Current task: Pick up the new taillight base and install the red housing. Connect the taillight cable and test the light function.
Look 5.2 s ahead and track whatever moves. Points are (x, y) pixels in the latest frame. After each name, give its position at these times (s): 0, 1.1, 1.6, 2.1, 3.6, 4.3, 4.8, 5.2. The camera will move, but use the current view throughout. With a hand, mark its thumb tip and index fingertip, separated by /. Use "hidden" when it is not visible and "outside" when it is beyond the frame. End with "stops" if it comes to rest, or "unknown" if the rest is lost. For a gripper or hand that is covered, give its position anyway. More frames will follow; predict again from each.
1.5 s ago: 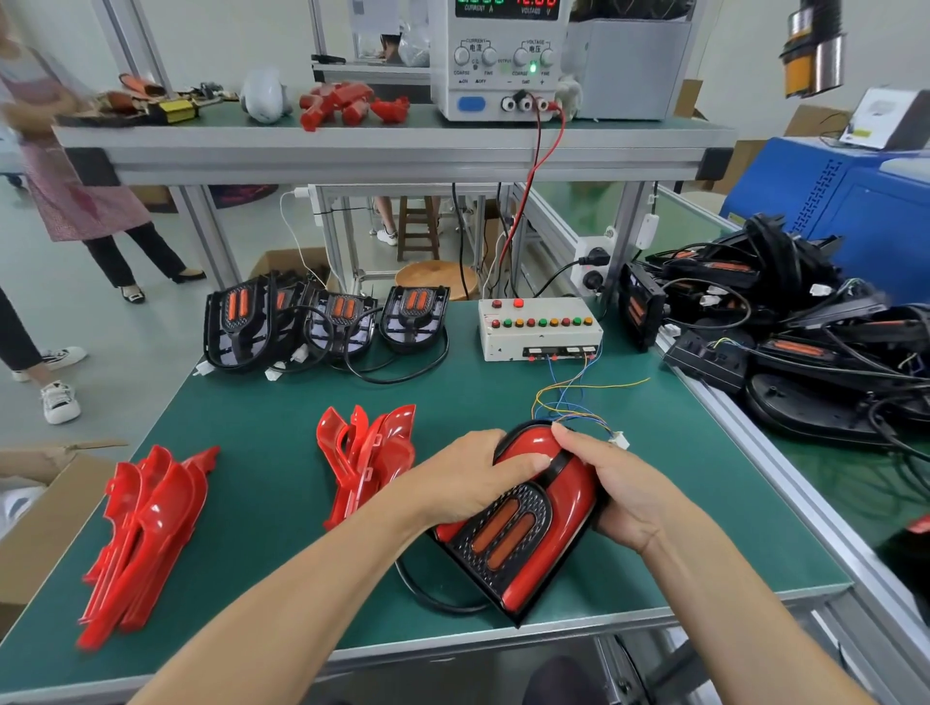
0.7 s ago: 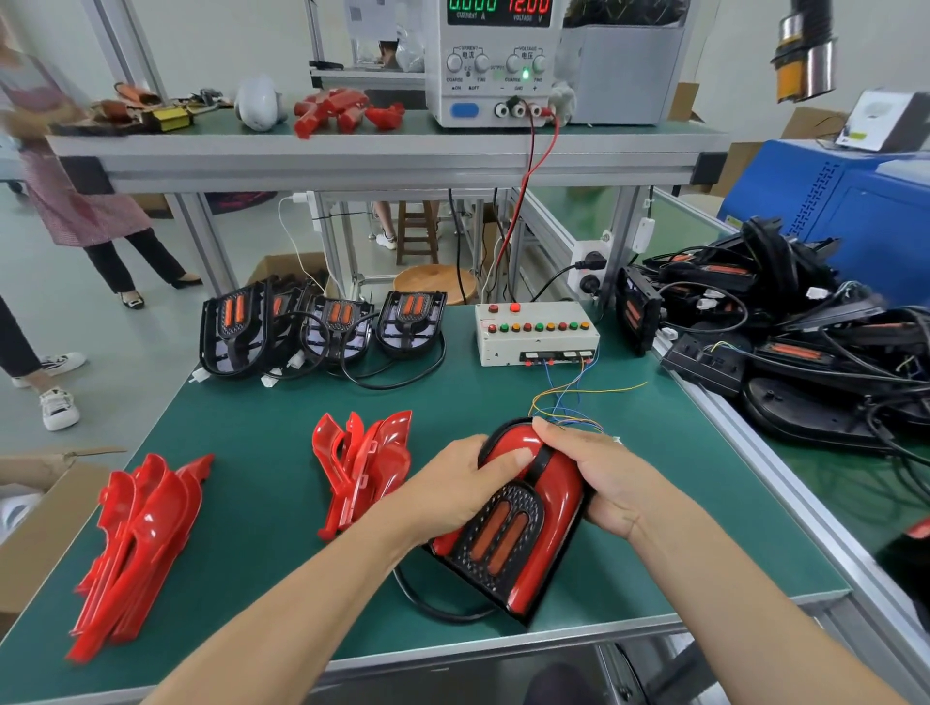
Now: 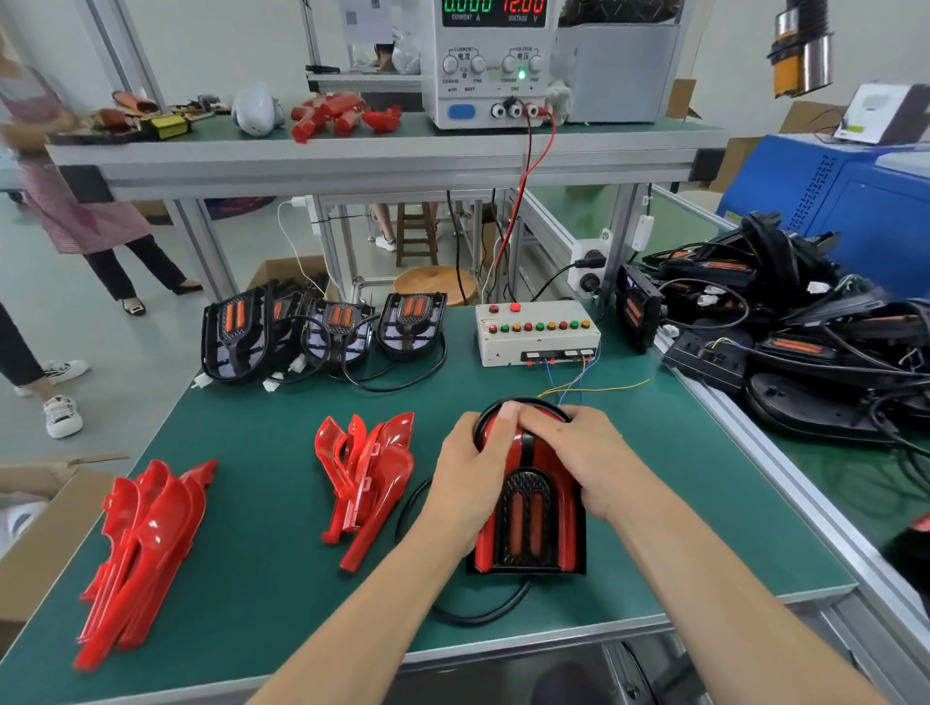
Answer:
red and black taillight with cable: (529, 491) (535, 484) (542, 487) (555, 496) (539, 521) (541, 530) stops
left hand: (506, 402)/(513, 427) (510, 456)/(508, 452) (501, 510)/(511, 489) (511, 539)/(525, 481) (493, 489)/(480, 477) (615, 439)/(624, 434) (625, 429)/(635, 431) (622, 431)/(633, 431)
right hand: (504, 407)/(508, 426) (524, 406)/(532, 419) (533, 405)/(541, 424) (541, 412)/(546, 435) (623, 490)/(638, 503) (647, 457)/(647, 445) (638, 464)/(645, 457) (634, 467)/(641, 465)

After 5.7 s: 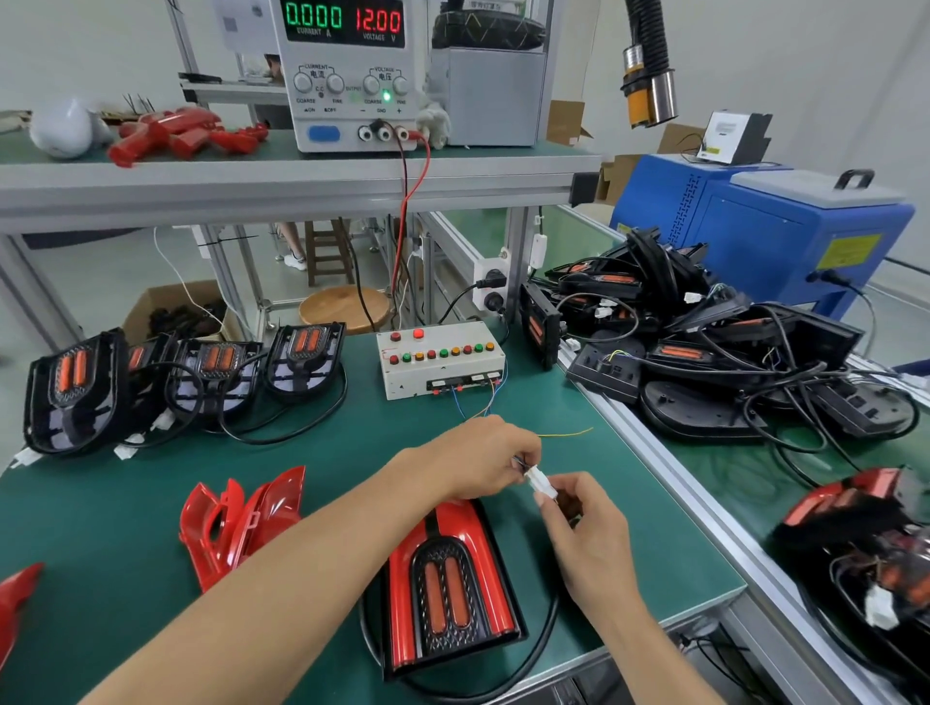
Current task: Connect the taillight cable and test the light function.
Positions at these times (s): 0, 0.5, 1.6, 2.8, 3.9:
red and black taillight with cable: (449, 584) (449, 584) (447, 580) (473, 531) (475, 526)
white test connector with colored wires: (533, 477) (532, 487) (531, 502) stops
left hand: (513, 472)/(524, 469) (519, 483)/(525, 473) (394, 395)/(402, 378) (380, 405)/(400, 362) (401, 395)/(426, 359)
right hand: (538, 500)/(543, 496) (532, 502)/(542, 511) (505, 567)/(503, 568) (523, 546)/(512, 522) (525, 544)/(512, 526)

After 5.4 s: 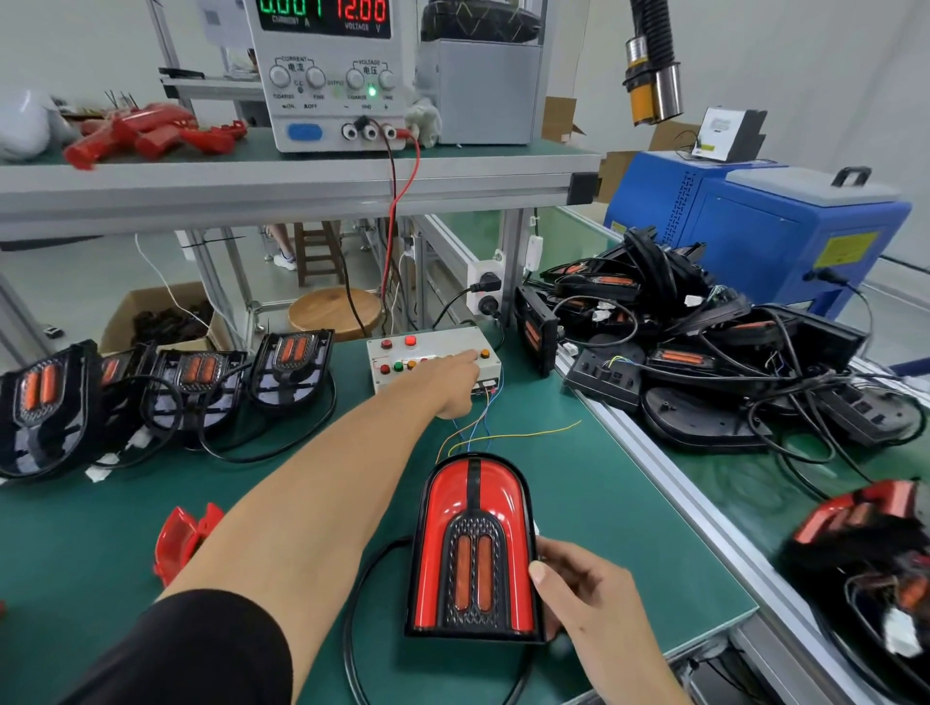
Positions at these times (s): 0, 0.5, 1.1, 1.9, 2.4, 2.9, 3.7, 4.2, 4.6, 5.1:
red and black taillight with cable: (475, 549) (474, 547) (469, 558) (469, 557) (470, 556) (470, 555) (468, 556) (462, 570) stops
left hand: (442, 390)/(457, 388) (445, 393)/(457, 394) (471, 434)/(478, 432) (482, 380)/(487, 392) (471, 393)/(479, 369) (461, 396)/(478, 360) (466, 413)/(471, 427) (445, 507)/(463, 496) (522, 493)/(544, 471) (512, 489)/(533, 508)
right hand: (529, 571)/(518, 547) (528, 569)/(516, 546) (520, 570)/(512, 547) (522, 571)/(514, 550) (523, 575)/(514, 547) (523, 572)/(515, 547) (522, 565)/(517, 549) (554, 535)/(548, 561) (542, 523)/(561, 541) (533, 525)/(550, 541)

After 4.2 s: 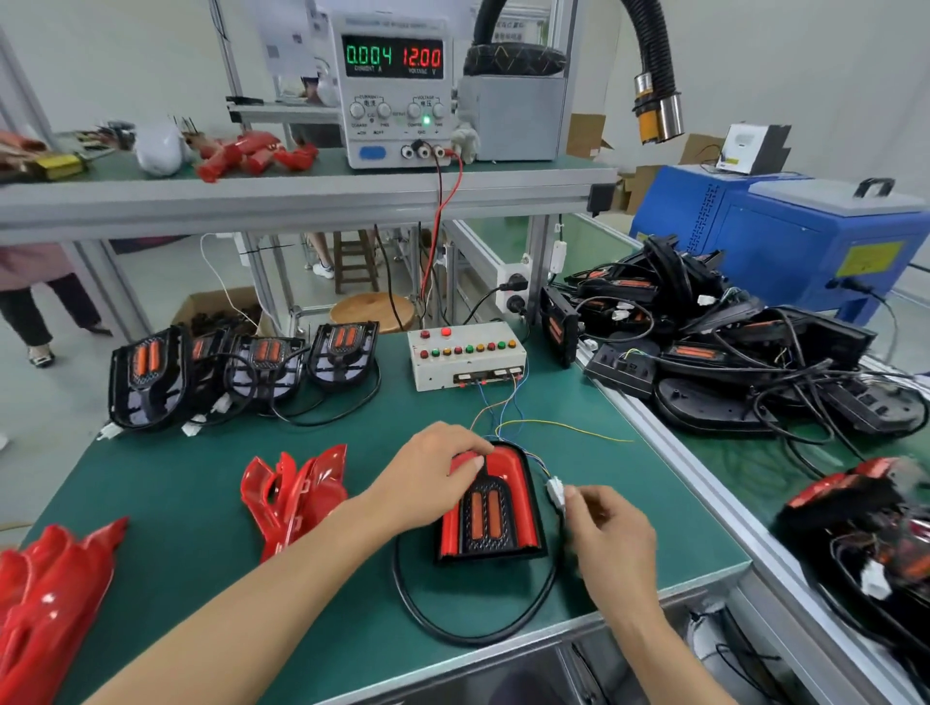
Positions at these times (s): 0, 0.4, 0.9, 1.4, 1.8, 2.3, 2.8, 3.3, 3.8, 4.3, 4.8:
red and black taillight with cable: (490, 504) (487, 507) (487, 507) (487, 507) (487, 507) (487, 507) (487, 507) (485, 498) (470, 526) (496, 568) (483, 564)
left hand: (477, 457)/(491, 450) (542, 452)/(561, 436) (533, 448)/(551, 466) (536, 465)/(552, 473) (539, 475)/(552, 478) (536, 475)/(542, 473) (462, 426)/(453, 429) (454, 510)/(435, 530) (430, 516)/(439, 513) (472, 535)/(439, 451) (450, 520)/(440, 486)
right hand: (568, 484)/(562, 505) (559, 480)/(574, 496) (550, 479)/(565, 492) (550, 498)/(562, 501) (548, 500)/(561, 502) (545, 497)/(561, 509) (547, 486)/(557, 499) (569, 465)/(535, 450) (550, 449)/(517, 441) (441, 469)/(428, 471) (441, 490)/(432, 501)

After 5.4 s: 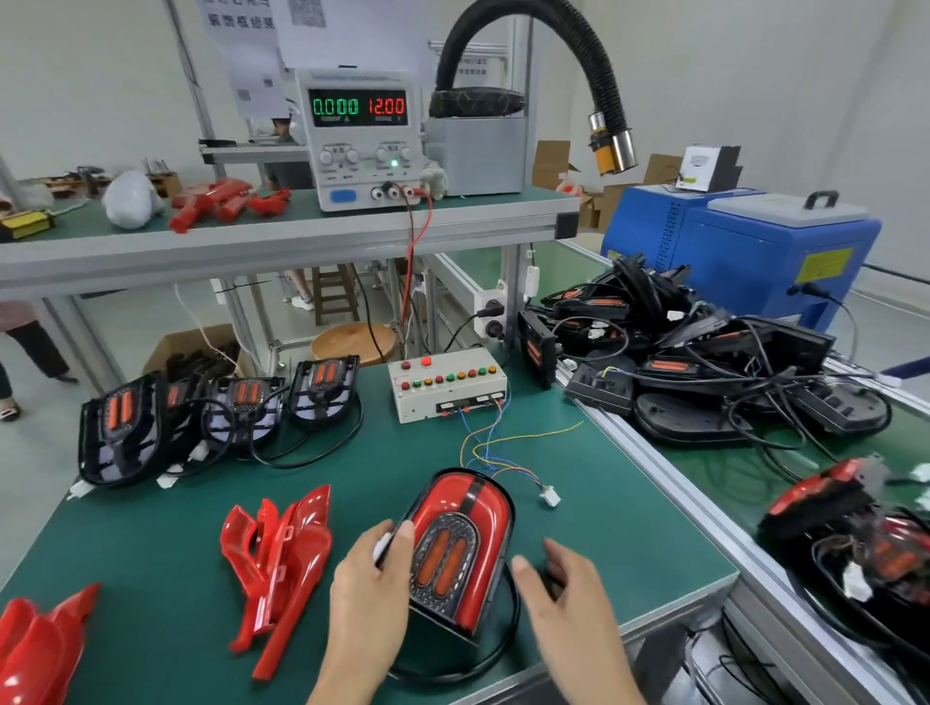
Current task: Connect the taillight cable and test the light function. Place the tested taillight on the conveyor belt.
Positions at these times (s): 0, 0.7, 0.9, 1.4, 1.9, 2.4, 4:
red and black taillight with cable: (453, 552) (644, 517) (875, 549) outside outside outside hidden
left hand: (406, 521)/(397, 518) (574, 489)/(563, 482) (774, 504)/(774, 503) outside outside outside (548, 520)/(561, 541)
right hand: (511, 564)/(537, 539) (681, 523)/(663, 496) outside/(915, 522) outside outside outside (566, 532)/(554, 510)

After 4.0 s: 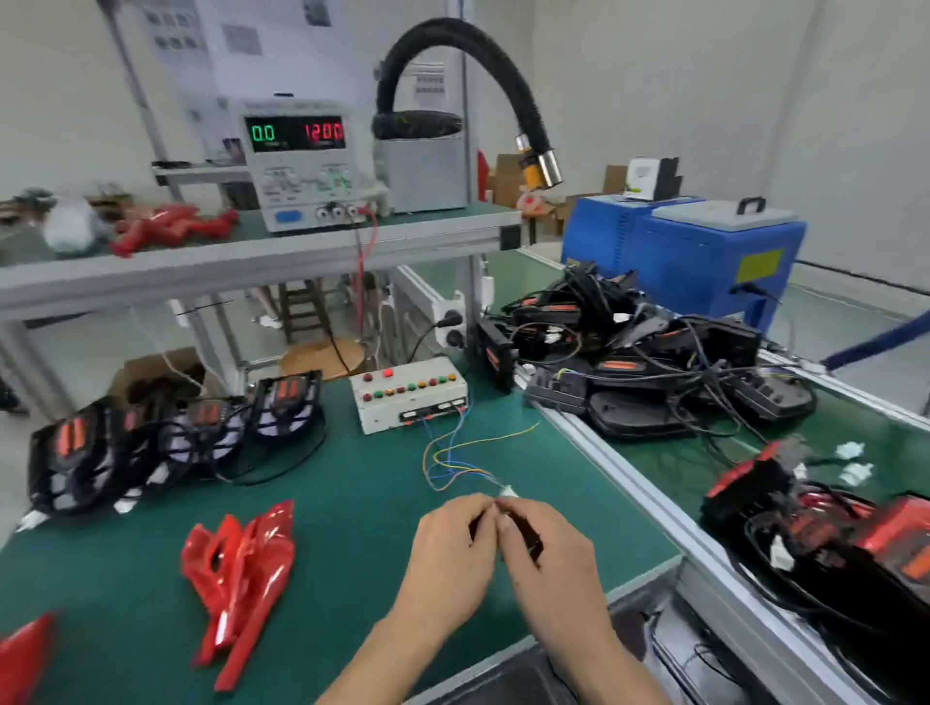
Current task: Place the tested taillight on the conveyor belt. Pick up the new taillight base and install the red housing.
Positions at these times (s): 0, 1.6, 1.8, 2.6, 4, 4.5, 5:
black taillight base with cable: (76, 455) (45, 460) (50, 455) (221, 425) (352, 569) (333, 571) (306, 584)
curved red housing piece: (201, 565) (201, 565) (201, 565) (201, 565) (201, 565) (187, 568) (188, 511)
left hand: (486, 515)/(498, 534) (15, 513)/(9, 522) (14, 505)/(5, 510) (159, 459)/(166, 477) (285, 552)/(288, 547) (179, 571)/(158, 614) (181, 527)/(183, 534)
right hand: (500, 524)/(488, 505) (444, 444)/(434, 441) (316, 525)/(302, 529) (378, 461)/(356, 473) (435, 508)/(456, 551) (407, 525)/(413, 544) (326, 546)/(317, 543)

